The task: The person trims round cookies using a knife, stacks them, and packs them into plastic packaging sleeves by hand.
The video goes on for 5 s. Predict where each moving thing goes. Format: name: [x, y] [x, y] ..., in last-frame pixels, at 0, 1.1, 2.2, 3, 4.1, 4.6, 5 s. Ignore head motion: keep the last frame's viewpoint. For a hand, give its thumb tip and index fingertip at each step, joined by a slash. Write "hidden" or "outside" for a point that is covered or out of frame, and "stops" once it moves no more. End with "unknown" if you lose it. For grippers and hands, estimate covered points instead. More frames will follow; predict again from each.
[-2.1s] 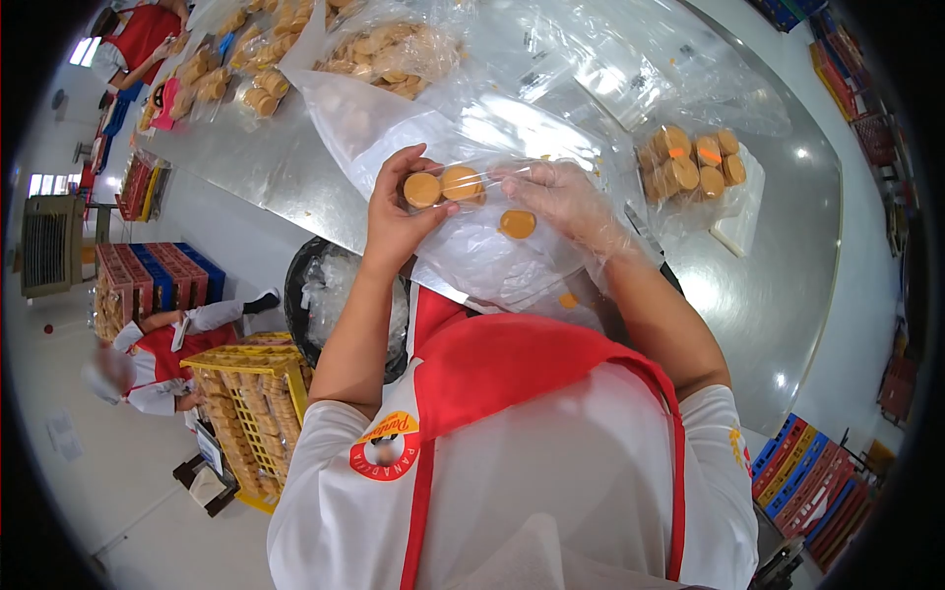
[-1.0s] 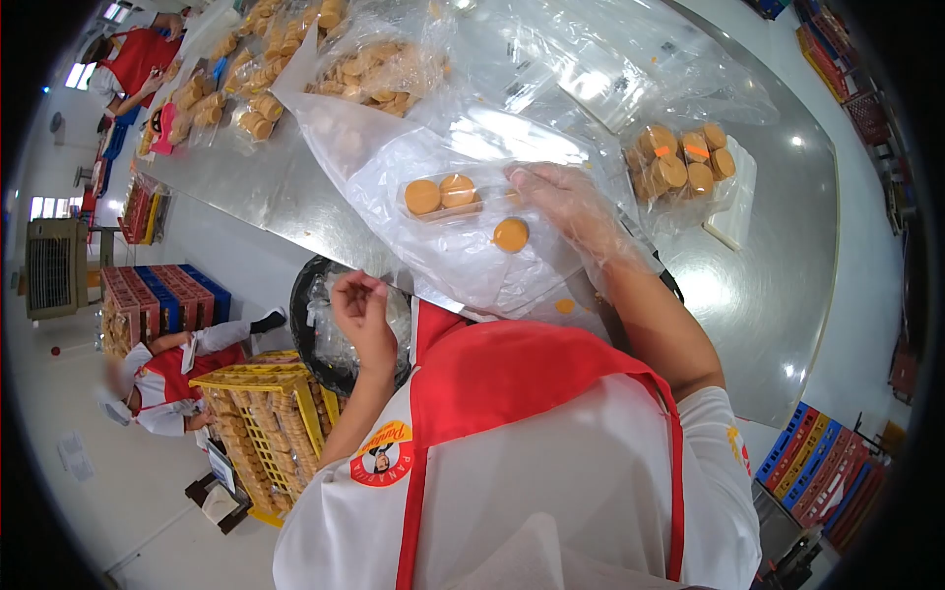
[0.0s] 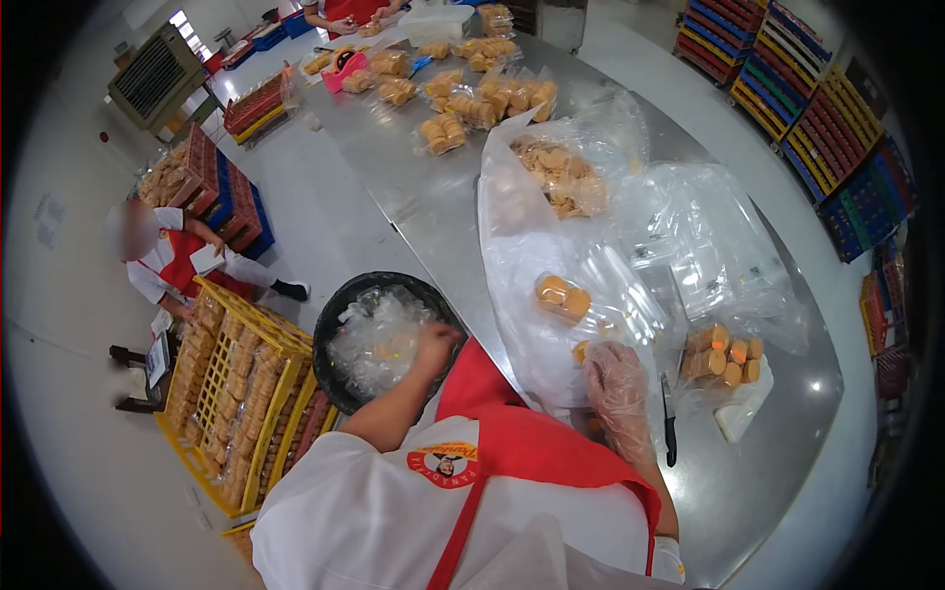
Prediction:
small stack of round cookies: [582, 353] [582, 352] [585, 365] [570, 363] [571, 375] stops
black-handled knife: [669, 420] [669, 420] [669, 420] [663, 423] [616, 426] stops
left hand: [455, 335]/[455, 332] [500, 366]/[497, 333] [582, 388]/[596, 346] [579, 375]/[590, 346] [583, 386]/[594, 361] stops
right hand: [592, 364]/[591, 351] [587, 364]/[591, 340] [609, 372]/[607, 369] [660, 450]/[675, 429] [632, 448]/[633, 430] [639, 444]/[638, 427] [642, 446]/[642, 431]

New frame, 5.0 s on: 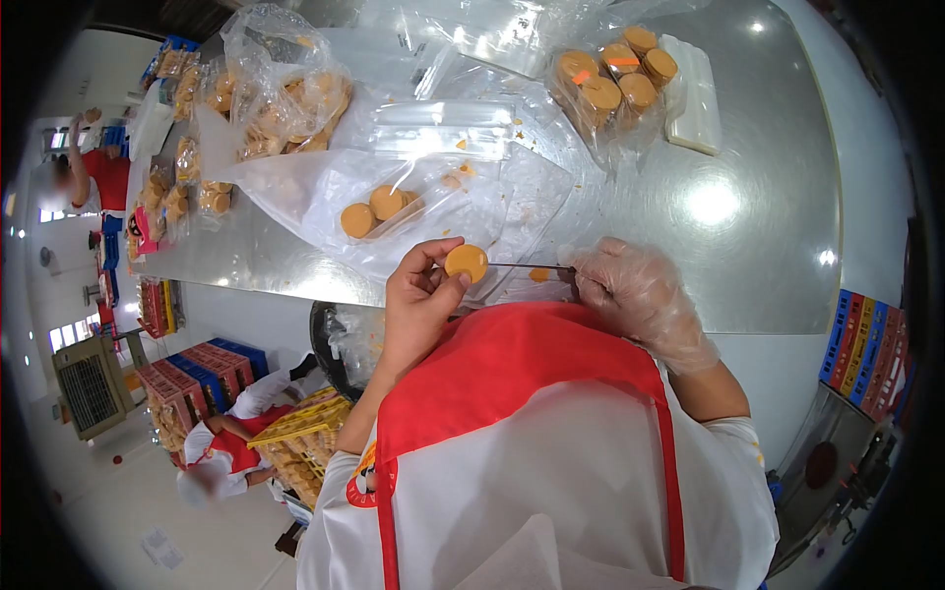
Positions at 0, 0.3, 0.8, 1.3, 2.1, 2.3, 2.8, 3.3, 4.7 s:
black-handled knife: [557, 267] [558, 264] [557, 260] [563, 256] [554, 265] [556, 259] [552, 263] [550, 260] [556, 192]
right hand: [592, 272]/[575, 259] [594, 268]/[578, 256] [590, 271]/[578, 261] [588, 267]/[581, 261] [583, 268]/[573, 258] [585, 266]/[575, 259] [582, 268]/[579, 263] [582, 265]/[576, 264] [575, 218]/[565, 185]

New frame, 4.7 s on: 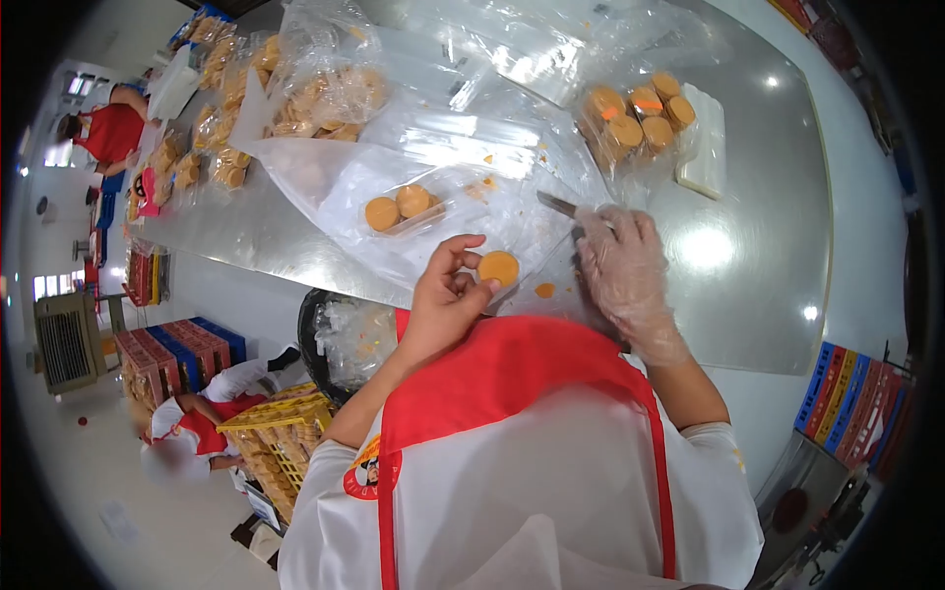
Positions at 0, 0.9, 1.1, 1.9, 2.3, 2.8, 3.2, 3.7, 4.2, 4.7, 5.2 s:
clear plastic sleeve of round cookies: [402, 208] [402, 208] [402, 208] [403, 215] [422, 220] [438, 246] [467, 318] [455, 307] [454, 313] [463, 351] [434, 269]
small stack of round cookies: [498, 270] [498, 224] [498, 214] [461, 183] [451, 211] [443, 225] [466, 284] hidden hidden hidden hidden
left hand: [493, 288]/[482, 240] [427, 331]/[410, 315] [365, 332]/[344, 328] [406, 245]/[385, 208] [418, 250]/[396, 209] [441, 280]/[420, 226] [458, 348]/[454, 278] [429, 301]/[437, 252] [411, 299]/[484, 278] [430, 261]/[463, 256] [417, 282]/[390, 223]
right hand: [589, 240]/[585, 209] [491, 272]/[458, 247] [506, 234]/[492, 203] [476, 180]/[464, 171] [472, 212]/[467, 204] [491, 207]/[471, 215] [498, 264]/[488, 261] [497, 241]/[486, 251] [437, 224]/[451, 244] [442, 295]/[448, 312] [486, 188]/[470, 215]

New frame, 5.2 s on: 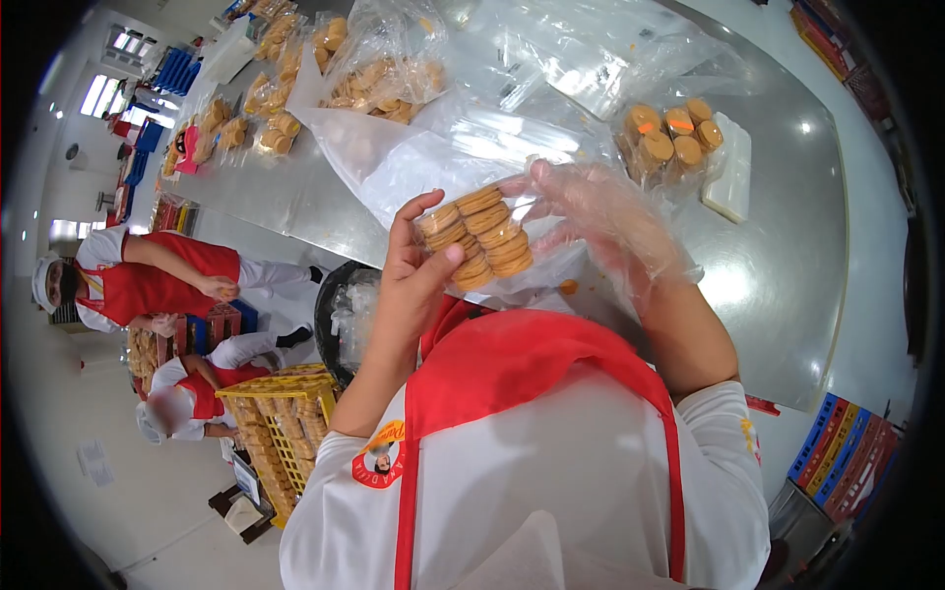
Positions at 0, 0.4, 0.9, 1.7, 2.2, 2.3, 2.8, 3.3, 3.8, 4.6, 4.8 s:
clear plastic sleeve of round cookies: [475, 237] [487, 241] [532, 238] [538, 237] [545, 236] [545, 238] [543, 277] [523, 313] [345, 438] [359, 575] outside
left hand: [458, 246]/[439, 193] [465, 252]/[450, 202] [260, 569]/[230, 498] [132, 477]/[141, 475] [209, 479]/[251, 460] [236, 509]/[280, 487] outside/[293, 571] outside outside [583, 506]/[592, 492] [590, 485]/[600, 472]
right hand: [536, 163]/[515, 193] [546, 195]/[525, 209] [585, 221]/[564, 219] [593, 222]/[572, 221] [600, 220]/[574, 219] [600, 223]/[576, 222] [599, 265]/[576, 259] [580, 303]/[558, 293] [348, 424]/[354, 412] [330, 570]/[344, 562] outside/[366, 589]

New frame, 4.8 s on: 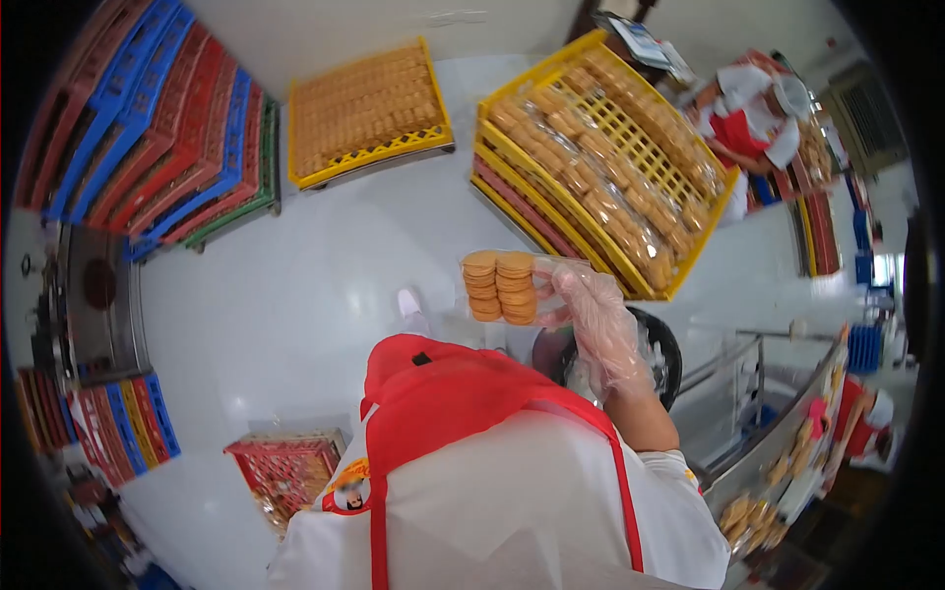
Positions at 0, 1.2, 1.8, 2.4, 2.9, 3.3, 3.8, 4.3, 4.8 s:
clear plastic sleeve of round cookies: [501, 288] [315, 147] [319, 155] hidden hidden hidden hidden hidden hidden
left hand: [356, 413]/[358, 421] [292, 281]/[298, 293] [299, 266]/[307, 278] [309, 258]/[319, 268] [351, 330]/[364, 333] [438, 370]/[449, 362] [488, 399]/[496, 391] [599, 571]/[605, 572] [641, 564]/[645, 565]
right hand: [565, 268]/[536, 269] [309, 141]/[312, 148] [321, 158]/[324, 156] [362, 163]/[364, 164] [291, 180]/[295, 183] [253, 347]/[259, 344] [339, 578]/[341, 578] outside outside

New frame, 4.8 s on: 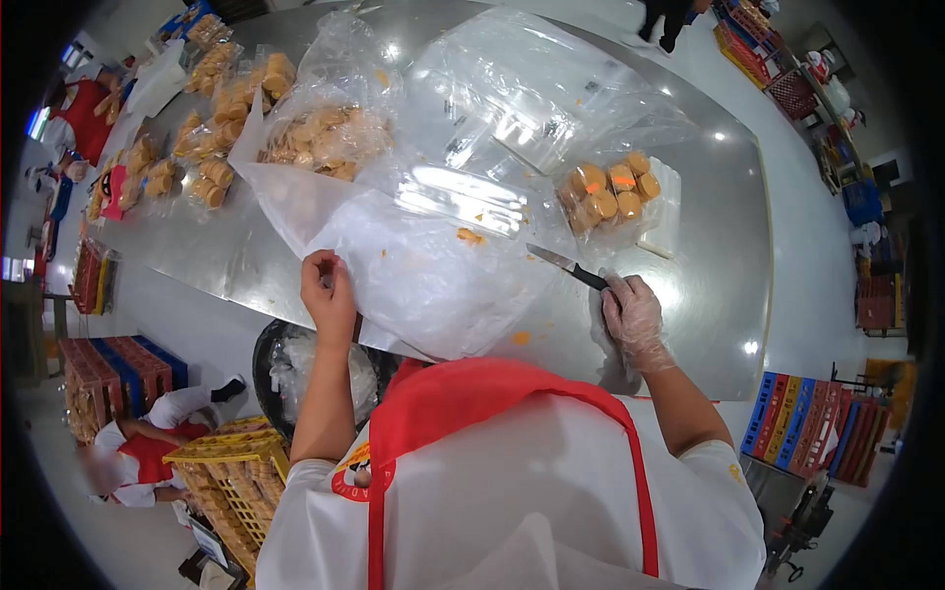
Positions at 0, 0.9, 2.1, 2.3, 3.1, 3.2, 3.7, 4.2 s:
black-handled knife: [574, 270] [573, 290] [573, 290] [573, 290] [573, 290] [573, 290] [603, 297] [682, 323]
left hand: [337, 263]/[333, 254] [339, 263]/[336, 259] [359, 287]/[342, 266] [346, 291]/[341, 274] [362, 288]/[355, 277] [359, 286]/[351, 273] [483, 232]/[486, 205] [498, 223]/[491, 194]
right hand: [607, 295]/[610, 280] [480, 270]/[466, 246] [218, 392]/[205, 398] [231, 328]/[221, 320] [475, 283]/[475, 265] [518, 285]/[519, 267] [598, 307]/[595, 288] [672, 328]/[676, 316]

